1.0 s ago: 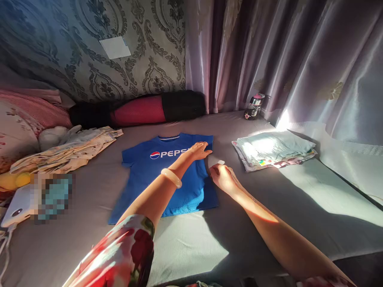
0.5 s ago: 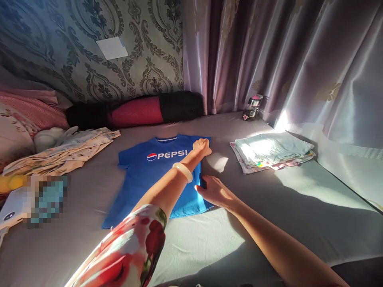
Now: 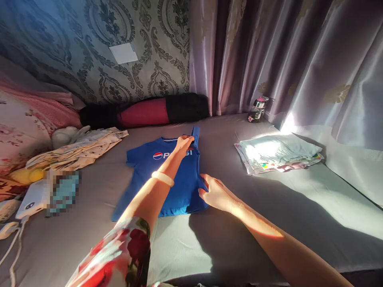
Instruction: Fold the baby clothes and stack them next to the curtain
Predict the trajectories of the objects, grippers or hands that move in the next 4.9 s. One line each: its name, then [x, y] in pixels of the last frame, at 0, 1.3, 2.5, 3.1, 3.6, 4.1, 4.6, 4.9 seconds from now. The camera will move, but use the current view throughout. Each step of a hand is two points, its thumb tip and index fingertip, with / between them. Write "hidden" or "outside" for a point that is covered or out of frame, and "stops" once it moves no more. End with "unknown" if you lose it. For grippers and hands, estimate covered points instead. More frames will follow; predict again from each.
blue Pepsi baby T-shirt: [163, 175] [170, 179] [174, 179] [172, 180] [173, 178] [170, 178] [162, 175] [162, 175]
left hand: [194, 139]/[192, 140] [182, 156]/[182, 147] [182, 157]/[186, 153] [177, 157]/[178, 152] [176, 157]/[179, 153] [158, 177]/[153, 168] [150, 183]/[148, 172] [150, 183]/[148, 173]
right hand: [201, 190]/[197, 180] [188, 144]/[189, 139] [187, 140]/[189, 136] [182, 144]/[186, 139] [185, 144]/[187, 140] [185, 163]/[191, 154] [181, 186]/[187, 172] [181, 188]/[187, 174]

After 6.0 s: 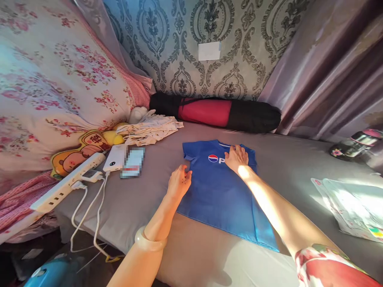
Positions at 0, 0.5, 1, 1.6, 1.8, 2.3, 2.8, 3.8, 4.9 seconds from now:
blue Pepsi baby T-shirt: [220, 187] [219, 182] [220, 181] [226, 184] [230, 187] [228, 186] [226, 185] [230, 186] [225, 185]
left hand: [189, 172]/[188, 169] [191, 173]/[189, 174] [192, 174]/[191, 176] [205, 178]/[201, 177] [210, 178]/[207, 179] [216, 192]/[213, 176] [219, 196]/[213, 177] [210, 183]/[208, 174] [215, 193]/[212, 178]
right hand: [225, 152]/[229, 149] [178, 148]/[186, 147] [184, 145]/[186, 146] [217, 144]/[217, 143] [226, 148]/[224, 146] [205, 152]/[206, 147] [200, 148]/[203, 142] [221, 149]/[219, 147] [203, 149]/[205, 145]

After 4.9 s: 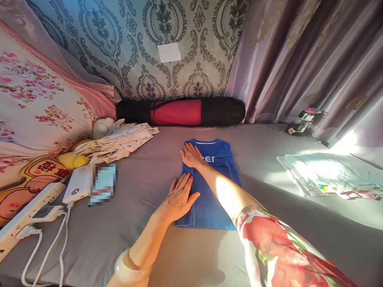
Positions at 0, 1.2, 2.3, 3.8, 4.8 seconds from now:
blue Pepsi baby T-shirt: [208, 182] [210, 180] [213, 183] [211, 171] [211, 170]
left hand: [198, 193]/[194, 179] [200, 195]/[195, 180] [176, 226]/[189, 208] [202, 198]/[204, 184] [210, 216]/[214, 194]
right hand: [181, 151]/[183, 147] [212, 158]/[212, 150] [258, 225]/[241, 211] [229, 201]/[221, 186] [224, 221]/[213, 202]

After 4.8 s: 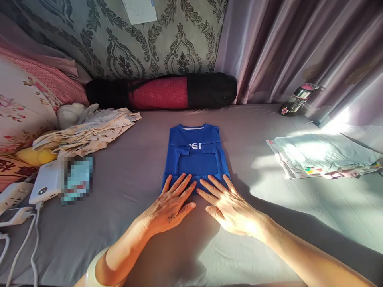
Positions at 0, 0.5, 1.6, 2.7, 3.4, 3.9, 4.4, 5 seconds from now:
blue Pepsi baby T-shirt: [195, 158] [196, 158] [196, 158] [197, 160] [200, 174] [199, 159] [199, 156] [197, 156]
left hand: [193, 205]/[198, 183] [185, 191]/[191, 176] [185, 192]/[187, 188] [160, 189]/[184, 177] [168, 183]/[163, 188] [171, 148]/[172, 147] [173, 145]/[172, 145] [171, 143]/[167, 147]
right hand: [207, 208]/[197, 191] [212, 199]/[205, 181] [219, 191]/[210, 181] [232, 183]/[215, 176] [231, 178]/[230, 179] [223, 145]/[222, 146] [222, 142]/[225, 140] [221, 142]/[225, 143]

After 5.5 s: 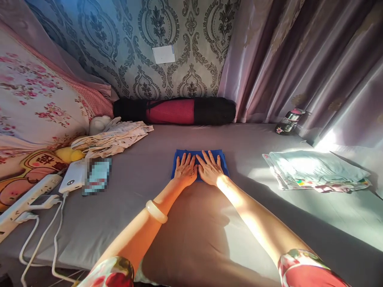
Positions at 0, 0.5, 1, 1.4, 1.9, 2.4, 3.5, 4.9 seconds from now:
left hand: [196, 165]/[195, 156] [195, 162]/[195, 159] [195, 158]/[195, 150] [196, 160]/[196, 153] [195, 159]/[189, 152] [191, 155]/[184, 149] [199, 165]/[195, 158] [187, 150]/[187, 143]

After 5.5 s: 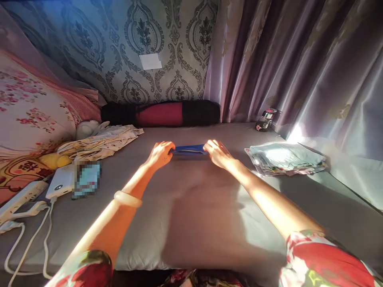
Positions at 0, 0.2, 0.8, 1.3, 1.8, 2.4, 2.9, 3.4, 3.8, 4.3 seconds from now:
blue Pepsi baby T-shirt: [189, 150] [189, 155] [188, 158] stops
left hand: [170, 153]/[175, 151] [169, 165]/[176, 164] [179, 154]/[179, 156] [188, 159]/[186, 153] [187, 154]/[186, 153] [187, 153]/[187, 148] [185, 153]/[182, 148] [179, 150]/[174, 146] [179, 151]/[174, 148] [191, 157]/[186, 151]
right hand: [213, 151]/[203, 151] [212, 162]/[204, 163] [198, 154]/[199, 158] [191, 160]/[189, 153] [191, 156]/[190, 153] [189, 154]/[188, 148] [194, 153]/[193, 147] [200, 150]/[203, 144] [200, 150]/[204, 145] [194, 155]/[195, 149]

